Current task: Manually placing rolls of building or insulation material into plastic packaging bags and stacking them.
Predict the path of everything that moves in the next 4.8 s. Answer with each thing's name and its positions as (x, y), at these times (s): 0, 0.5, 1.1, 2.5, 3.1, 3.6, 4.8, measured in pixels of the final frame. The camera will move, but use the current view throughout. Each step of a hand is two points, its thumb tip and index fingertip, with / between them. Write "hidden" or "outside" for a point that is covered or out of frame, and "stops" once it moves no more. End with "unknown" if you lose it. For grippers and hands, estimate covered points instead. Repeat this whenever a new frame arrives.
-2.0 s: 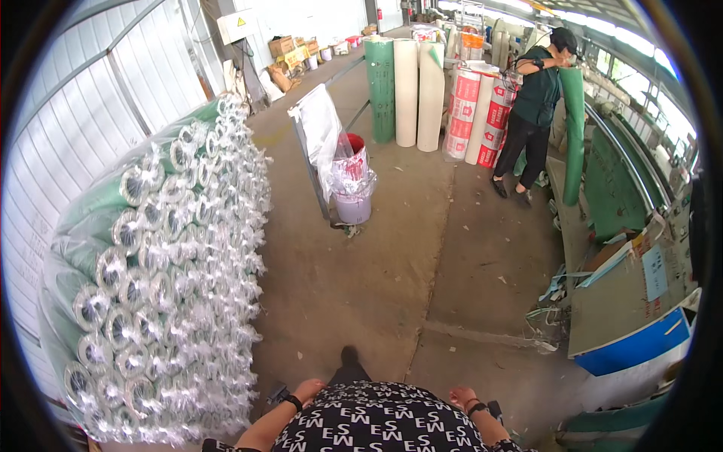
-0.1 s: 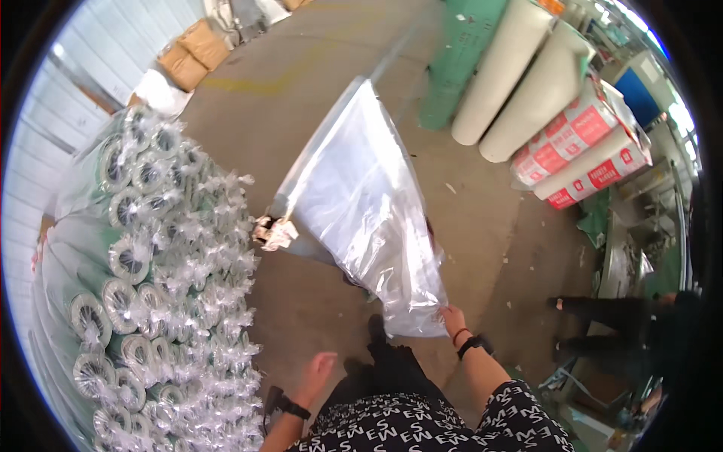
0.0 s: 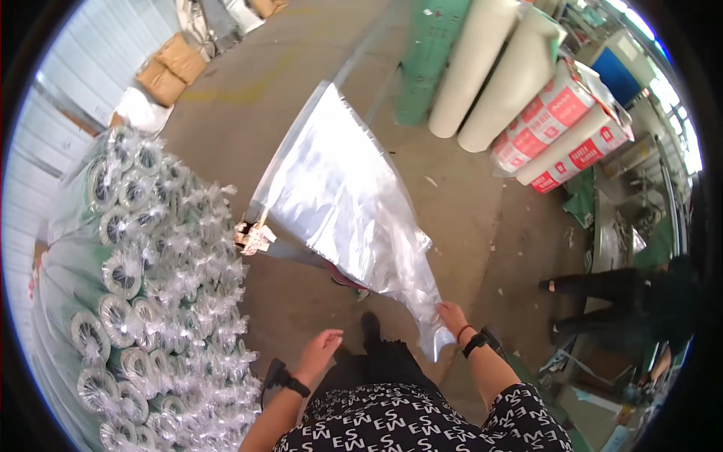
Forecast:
clear plastic bag: hidden hidden hidden (410, 276) (58, 266) (289, 339) outside
bunch of clear plastic bags: (348, 209) (375, 237) (416, 278) (409, 237) (363, 196) stops
left hand: (339, 340)/(338, 332) (340, 285)/(344, 284) (324, 270)/(324, 263) (333, 249)/(353, 251) (111, 350)/(115, 338) (294, 423)/(300, 425) outside
right hand: (437, 307)/(434, 309) (454, 351)/(445, 350) (506, 370)/(493, 365) (506, 314)/(512, 311) (339, 350)/(340, 328) outside/(387, 407) outside

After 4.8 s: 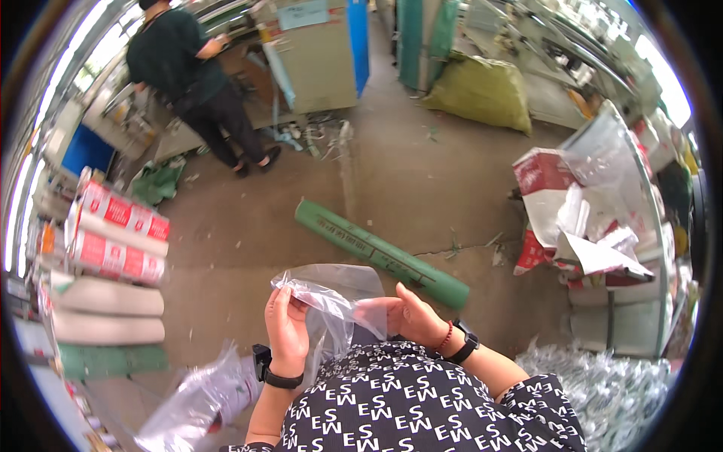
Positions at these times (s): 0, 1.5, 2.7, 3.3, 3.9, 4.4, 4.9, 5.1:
green roll of sheet material: (381, 254) (381, 254) (401, 264) (515, 198) (447, 147) (485, 139) stops
clear plastic bag: (331, 307) (478, 287) (415, 302) (345, 318) (379, 185) (411, 136) (437, 144) (449, 152)
left hand: (284, 290)/(293, 289) (467, 276)/(469, 281) (406, 317)/(398, 325) (302, 331)/(305, 333) (376, 130)/(382, 125) (424, 145)/(433, 144) (412, 192)/(415, 194) (456, 227)/(457, 223)
right hand: (398, 283)/(357, 307) (481, 288)/(483, 296) (459, 292)/(455, 294) (541, 230)/(540, 212) (472, 187)/(466, 166) (420, 127)/(407, 103) (481, 135)/(479, 142) (510, 152)/(508, 155)

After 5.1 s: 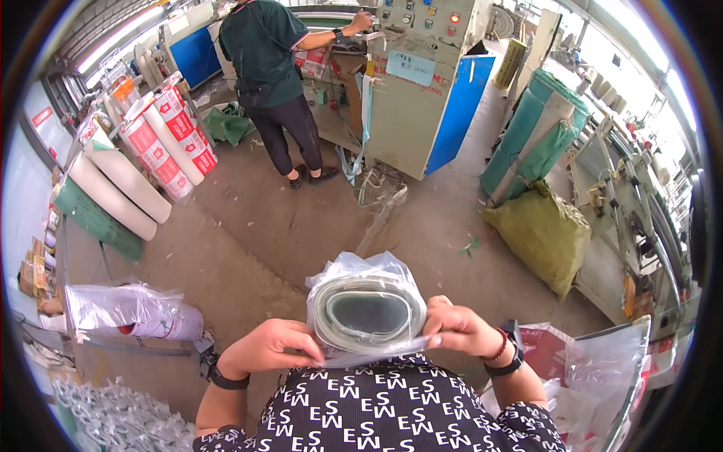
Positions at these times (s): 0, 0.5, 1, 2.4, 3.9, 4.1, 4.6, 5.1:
green roll of sheet material: (366, 316) (334, 316) (263, 345) (405, 340) (292, 381) stops
clear plastic bag: (366, 303) (330, 302) (255, 353) (330, 333) (243, 416) (307, 380) (303, 367) (295, 355)
left hand: (313, 364)/(317, 361) (341, 330)/(339, 327) (324, 326)/(324, 329) (363, 334)/(361, 335) (137, 377)/(141, 368) (247, 399)/(246, 392) (239, 371)/(246, 352) (280, 369)/(274, 341)
right hand: (430, 345)/(430, 345) (374, 315)/(375, 313) (352, 318)/(346, 318) (420, 296)/(415, 302) (359, 438)/(362, 431) (382, 374)/(376, 365) (353, 378)/(349, 349) (305, 363)/(309, 357)

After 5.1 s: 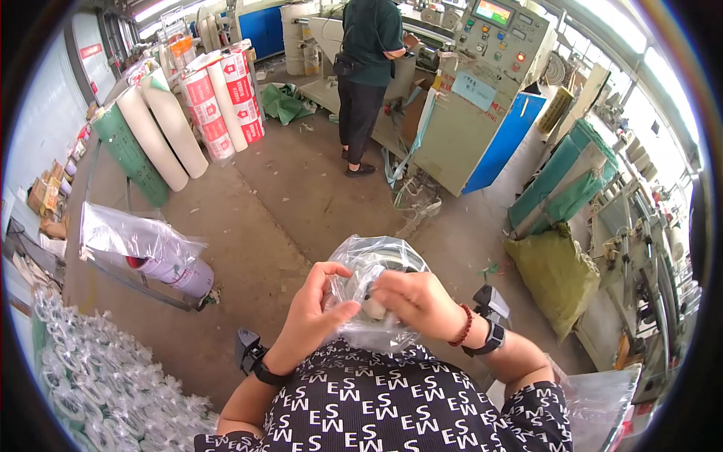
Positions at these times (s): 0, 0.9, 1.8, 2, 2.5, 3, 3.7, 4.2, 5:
green roll of sheet material: (376, 292) (376, 292) (376, 292) (385, 301) (361, 309) (376, 276) (377, 260) (400, 304) (404, 314)
clear plastic bag: (371, 288) (374, 300) (396, 286) (414, 253) (376, 262) (409, 225) (388, 271) (420, 303) (413, 290)
left hand: (352, 299)/(346, 275) (326, 301)/(332, 279) (362, 254)/(373, 235) (347, 228)/(354, 186) (404, 229)/(393, 189) (315, 275)/(387, 311) (365, 279)/(360, 282) (399, 300)/(414, 293) (407, 293)/(421, 278)
right hand: (383, 294)/(382, 293) (417, 336)/(411, 318) (418, 282)/(411, 251) (420, 222)/(407, 200) (382, 323)/(336, 233) (384, 182)/(375, 217) (397, 341)/(384, 333) (444, 284)/(431, 278) (422, 297)/(428, 279)

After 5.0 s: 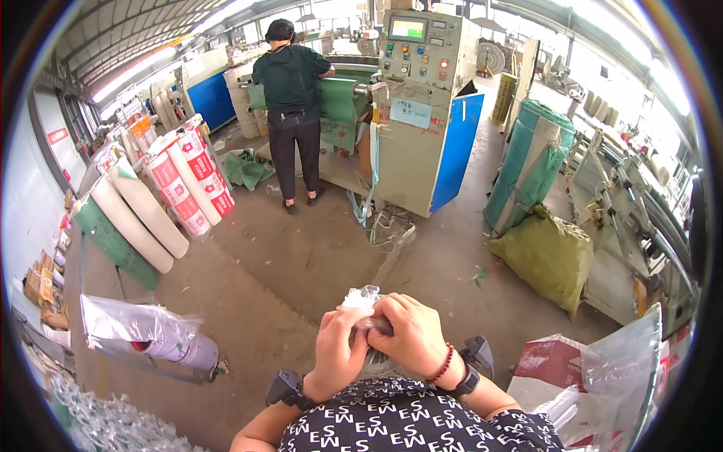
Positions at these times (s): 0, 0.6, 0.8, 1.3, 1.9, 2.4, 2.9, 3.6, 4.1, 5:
green roll of sheet material: (373, 348) (371, 339) (371, 344) (364, 347) (351, 365) (282, 358) (268, 405) hidden hidden hidden
clear plastic bag: (367, 328) (368, 325) (367, 332) (362, 341) (362, 364) (297, 327) (268, 403) hidden hidden hidden
left hand: (364, 331)/(369, 316) (356, 327)/(360, 299) (352, 326)/(356, 299) (350, 329)/(349, 307) (319, 336)/(330, 327) (330, 382)/(338, 380) (311, 377)/(312, 361) outside unknown
right hand: (378, 331)/(379, 315) (376, 325)/(374, 308) (373, 332)/(367, 307) (373, 339)/(360, 322) (372, 360)/(352, 345) (323, 259)/(302, 259) (419, 209)/(400, 203) outside unknown

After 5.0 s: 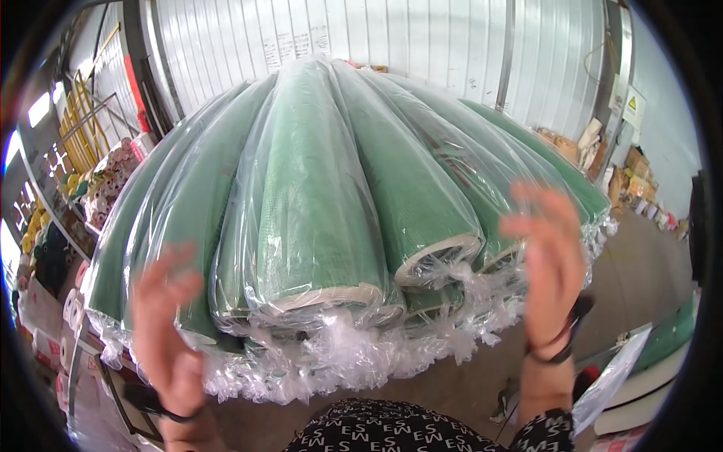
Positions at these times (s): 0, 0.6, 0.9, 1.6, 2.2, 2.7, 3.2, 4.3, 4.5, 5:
green roll of sheet material: (316, 203) (328, 199) (330, 195) (344, 199) hidden hidden hidden hidden hidden hidden
clear plastic bag: (316, 209) (328, 204) (330, 201) (344, 206) hidden hidden hidden hidden hidden hidden
bunch of clear plastic bags: (610, 379) (610, 379) (610, 379) (610, 379) (610, 379) (610, 379) (610, 379) (604, 397) (598, 401) (598, 401)
clear plastic bag: hidden hidden hidden hidden hidden hidden hidden (612, 417) (616, 419) (631, 324)
left hand: (195, 359)/(191, 276) (341, 162)/(332, 143) (342, 182)/(333, 158) (359, 138)/(349, 123) outside outside outside (607, 421)/(601, 425) (610, 423)/(605, 423) (628, 260)/(628, 255)
right hand: (527, 243)/(507, 219) (378, 180)/(375, 156) (374, 196)/(371, 175) (425, 449)/(428, 445) outside outside outside outside outside outside

